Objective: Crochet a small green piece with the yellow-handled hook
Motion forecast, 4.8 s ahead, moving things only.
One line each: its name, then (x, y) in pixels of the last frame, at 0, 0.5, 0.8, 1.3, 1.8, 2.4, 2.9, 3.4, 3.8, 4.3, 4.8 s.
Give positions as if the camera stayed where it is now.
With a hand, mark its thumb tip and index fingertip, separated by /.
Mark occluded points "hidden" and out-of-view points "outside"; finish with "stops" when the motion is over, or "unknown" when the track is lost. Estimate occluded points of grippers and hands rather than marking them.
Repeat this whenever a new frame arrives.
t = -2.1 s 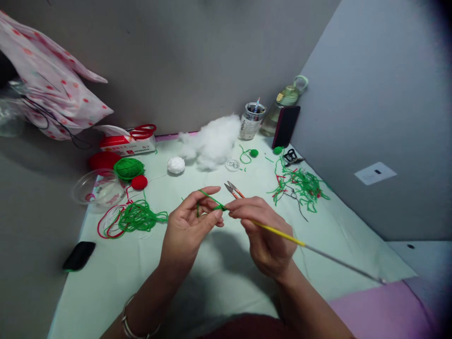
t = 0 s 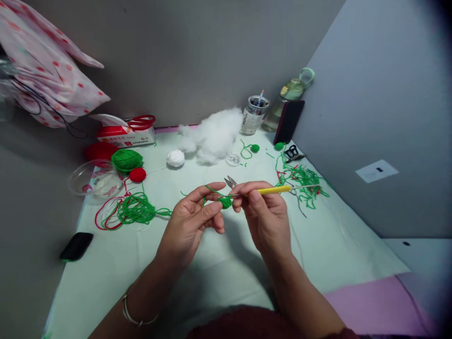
yellow-handled crochet hook: (273, 190) (273, 188) (280, 215) (279, 199) (269, 213) (271, 196) (271, 188) (252, 247) (275, 198) (275, 203) (267, 201)
left hand: (227, 201)/(225, 186) (224, 200)/(226, 188) (221, 202)/(218, 182) (221, 199)/(219, 180) (229, 205)/(223, 181) (228, 202)/(226, 185) (226, 202)/(227, 187) (227, 207)/(216, 180) (224, 200)/(220, 181) (231, 206)/(226, 185) (231, 205)/(229, 187)
right hand: (249, 189)/(241, 193) (254, 189)/(243, 197) (244, 207)/(230, 209) (254, 195)/(242, 197) (232, 205)/(222, 201) (245, 196)/(235, 194) (254, 189)/(243, 196) (226, 215)/(214, 213) (251, 195)/(240, 197) (240, 201)/(230, 199) (241, 198)/(232, 197)

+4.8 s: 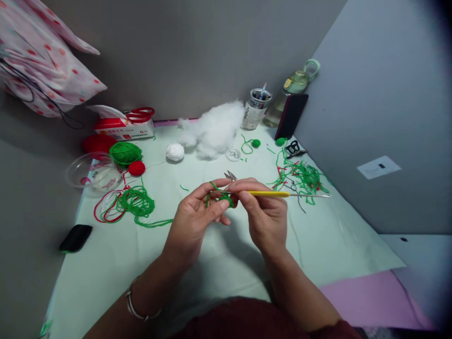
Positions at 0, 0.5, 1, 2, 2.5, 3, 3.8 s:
yellow-handled crochet hook: (268, 194) (274, 186) (280, 203) (272, 187) (282, 194) (270, 185) (276, 220)
small green crochet piece: (227, 200) (225, 197) (220, 199) (222, 201) (215, 195) (222, 196) (220, 197)
left hand: (232, 198)/(229, 180) (226, 194)/(226, 180) (222, 196)/(218, 178) (224, 195)/(222, 176) (223, 192)/(223, 179) (225, 194)/(223, 179) (222, 197)/(218, 178)
right hand: (241, 191)/(233, 190) (249, 183)/(240, 187) (245, 200)/(232, 198) (252, 186)/(241, 190) (248, 190)/(237, 188) (247, 185)/(238, 187) (237, 207)/(223, 205)

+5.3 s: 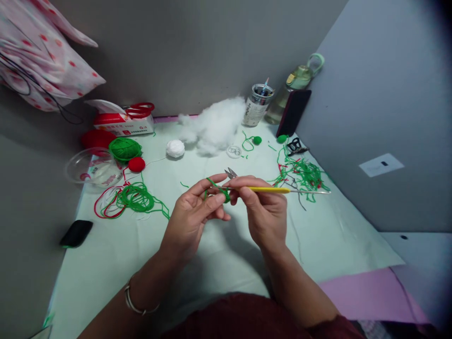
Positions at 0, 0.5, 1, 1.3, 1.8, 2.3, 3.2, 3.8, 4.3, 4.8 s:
yellow-handled crochet hook: (268, 189) (274, 180) (284, 181) (281, 183) (282, 186) (274, 191) (282, 211) (282, 196) (271, 187) (279, 188)
small green crochet piece: (225, 196) (224, 193) (219, 193) (220, 194) (221, 196) (227, 199) (219, 195) (218, 193) (224, 197) (214, 192)
left hand: (228, 193)/(227, 175) (225, 191)/(225, 177) (220, 190)/(223, 182) (221, 191)/(223, 184) (224, 191)/(224, 187) (231, 197)/(228, 177) (222, 194)/(214, 171) (223, 192)/(219, 173) stops
right hand: (240, 187)/(232, 185) (253, 179)/(240, 183) (264, 177)/(251, 179) (257, 181)/(243, 183) (255, 183)/(244, 185) (244, 189)/(231, 189) (244, 201)/(232, 198) (252, 190)/(237, 188) (248, 185)/(235, 188) (251, 187)/(238, 186)

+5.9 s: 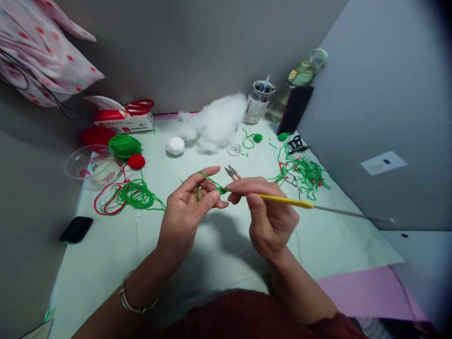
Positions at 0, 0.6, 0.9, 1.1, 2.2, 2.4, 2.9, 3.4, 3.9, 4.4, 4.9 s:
yellow-handled crochet hook: (287, 201) (285, 203) (271, 189) (246, 222) (278, 217) (277, 231) (279, 209) (247, 226) (271, 180) (285, 194) (243, 241)
left hand: (223, 189)/(218, 168) (219, 187)/(219, 171) (225, 190)/(225, 173) (225, 189)/(222, 170) (223, 191)/(217, 168) (223, 192)/(214, 169) (222, 190)/(223, 173) (226, 190)/(226, 173) (227, 192)/(226, 175) (223, 191)/(221, 174) (224, 191)/(222, 172)
right hand: (250, 194)/(235, 191) (247, 194)/(235, 189) (246, 185)/(234, 184) (226, 197)/(216, 189) (241, 203)/(227, 199) (237, 207)/(224, 202) (242, 199)/(231, 192) (226, 198)/(216, 194) (246, 179)/(235, 181) (251, 191)/(237, 190) (223, 204)/(211, 201)

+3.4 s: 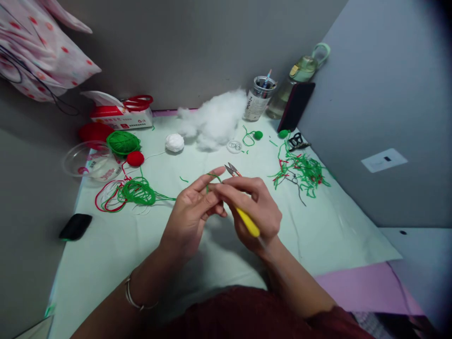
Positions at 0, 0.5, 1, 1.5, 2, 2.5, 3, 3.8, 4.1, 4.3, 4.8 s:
yellow-handled crochet hook: (248, 222) (272, 176) (286, 190) (243, 237) (269, 199) (273, 187) (283, 205) (272, 172) (282, 194) (239, 231) (257, 209)
left hand: (226, 187)/(226, 170) (228, 189)/(227, 171) (224, 188)/(222, 170) (225, 188)/(223, 168) (229, 190)/(220, 167) (226, 185)/(225, 173) (226, 185)/(223, 172) (227, 190)/(220, 164) (224, 195)/(213, 164) (227, 191)/(220, 165) (228, 190)/(221, 167)
right hand: (226, 195)/(217, 190) (247, 176)/(236, 178) (252, 187)/(237, 187) (223, 200)/(211, 197) (232, 190)/(221, 184) (243, 181)/(233, 178) (246, 191)/(234, 185) (256, 171)/(243, 179) (245, 191)/(231, 189) (224, 198)/(211, 197) (226, 192)/(217, 186)

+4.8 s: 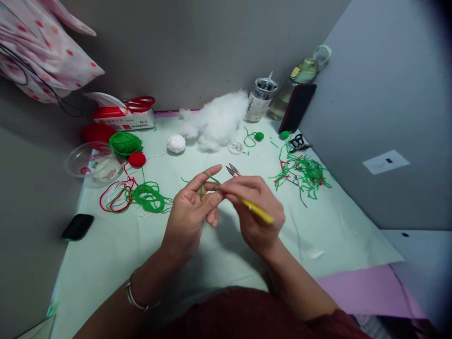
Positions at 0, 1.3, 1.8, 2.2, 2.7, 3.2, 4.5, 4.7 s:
yellow-handled crochet hook: (258, 211) (273, 215) (275, 188) (250, 225) (274, 178) (273, 174) (254, 217) (274, 181)
left hand: (230, 191)/(222, 168) (225, 195)/(217, 170) (229, 189)/(225, 171) (228, 188)/(229, 177) (228, 190)/(225, 173) (227, 189)/(226, 175) (228, 188)/(228, 178) (226, 188)/(221, 169)
right hand: (228, 194)/(219, 187) (235, 201)/(224, 194) (249, 183)/(236, 183) (227, 196)/(217, 191) (251, 181)/(238, 184) (257, 173)/(243, 180) (230, 194)/(221, 188) (247, 181)/(236, 181)

